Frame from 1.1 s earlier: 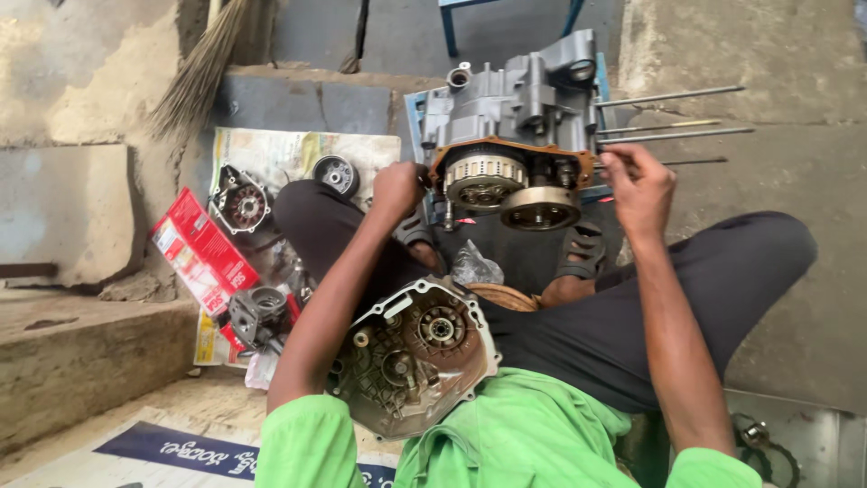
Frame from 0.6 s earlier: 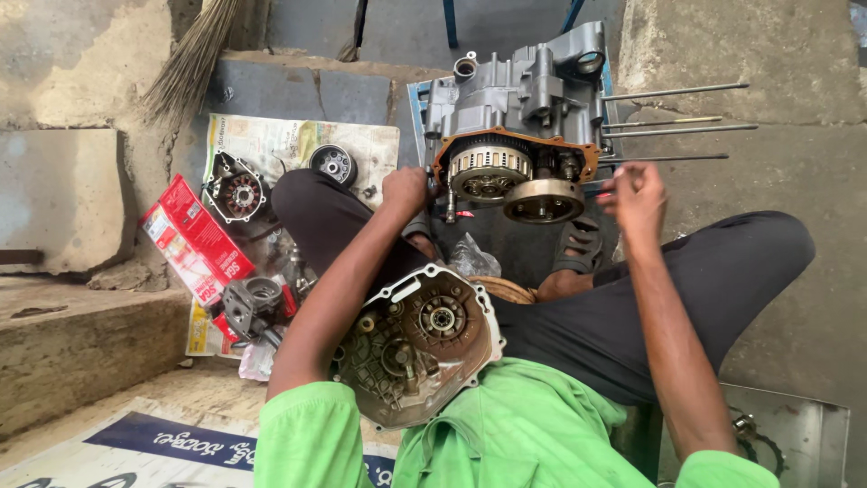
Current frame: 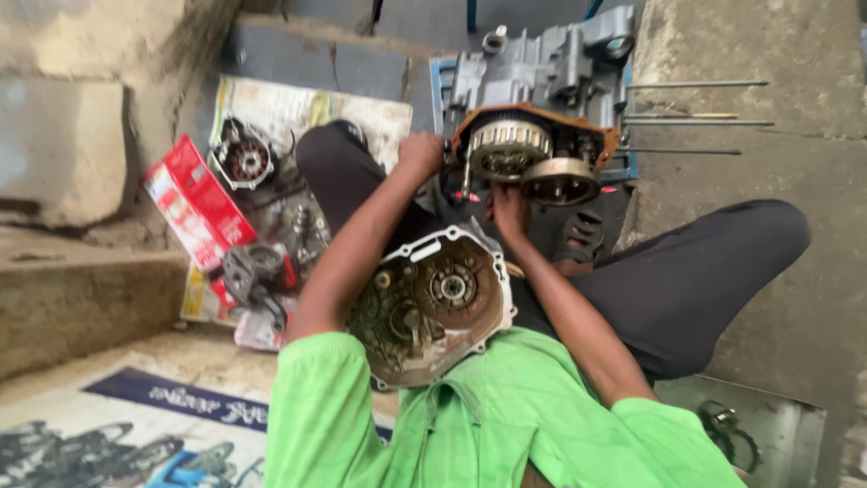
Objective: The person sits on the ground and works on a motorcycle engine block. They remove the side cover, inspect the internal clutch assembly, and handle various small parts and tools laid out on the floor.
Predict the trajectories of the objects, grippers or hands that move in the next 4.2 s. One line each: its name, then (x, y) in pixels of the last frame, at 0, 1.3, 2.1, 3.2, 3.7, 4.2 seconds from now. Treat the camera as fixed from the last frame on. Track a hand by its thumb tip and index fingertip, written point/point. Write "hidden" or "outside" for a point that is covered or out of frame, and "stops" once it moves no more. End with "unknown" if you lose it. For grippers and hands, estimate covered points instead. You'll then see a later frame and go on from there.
metal engine side cover: (431, 306) (490, 309) (494, 321) (476, 316) (410, 302) (416, 303)
small metal dowel pin: hidden hidden hidden hidden (303, 190) (464, 222)
left hand: (450, 157)/(440, 148) (253, 187)/(248, 194) (289, 215)/(293, 215) (320, 241)/(317, 247) (305, 196)/(307, 183) (473, 216)/(474, 220)
right hand: (488, 164)/(482, 191) (641, 197)/(597, 211) (660, 218)/(613, 218) (629, 235)/(593, 234) (537, 245)/(519, 242) (473, 233)/(479, 218)

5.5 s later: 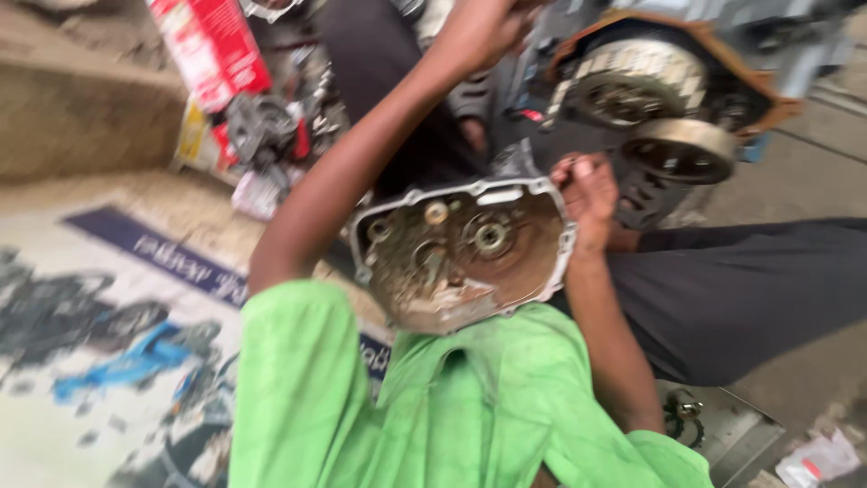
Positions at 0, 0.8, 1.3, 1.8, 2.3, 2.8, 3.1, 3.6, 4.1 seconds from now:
small metal dowel pin: hidden (558, 163) (550, 164) (550, 166) (550, 167) (532, 158) (530, 158) hidden hidden
left hand: (534, 8)/(541, 7) (549, 49)/(551, 74) (542, 47)/(550, 63) (541, 52)/(548, 71) (546, 49)/(549, 67) (538, 54)/(519, 43) (535, 52)/(518, 43) (518, 78)/(493, 72) (497, 114)/(481, 102)
right hand: (584, 164)/(583, 164) (568, 169)/(566, 168) (560, 169)/(559, 168) (558, 170)/(560, 169) (558, 173)/(558, 172) (541, 167)/(542, 163) (537, 168)/(538, 164) (649, 205)/(656, 200) (609, 144)/(607, 143)

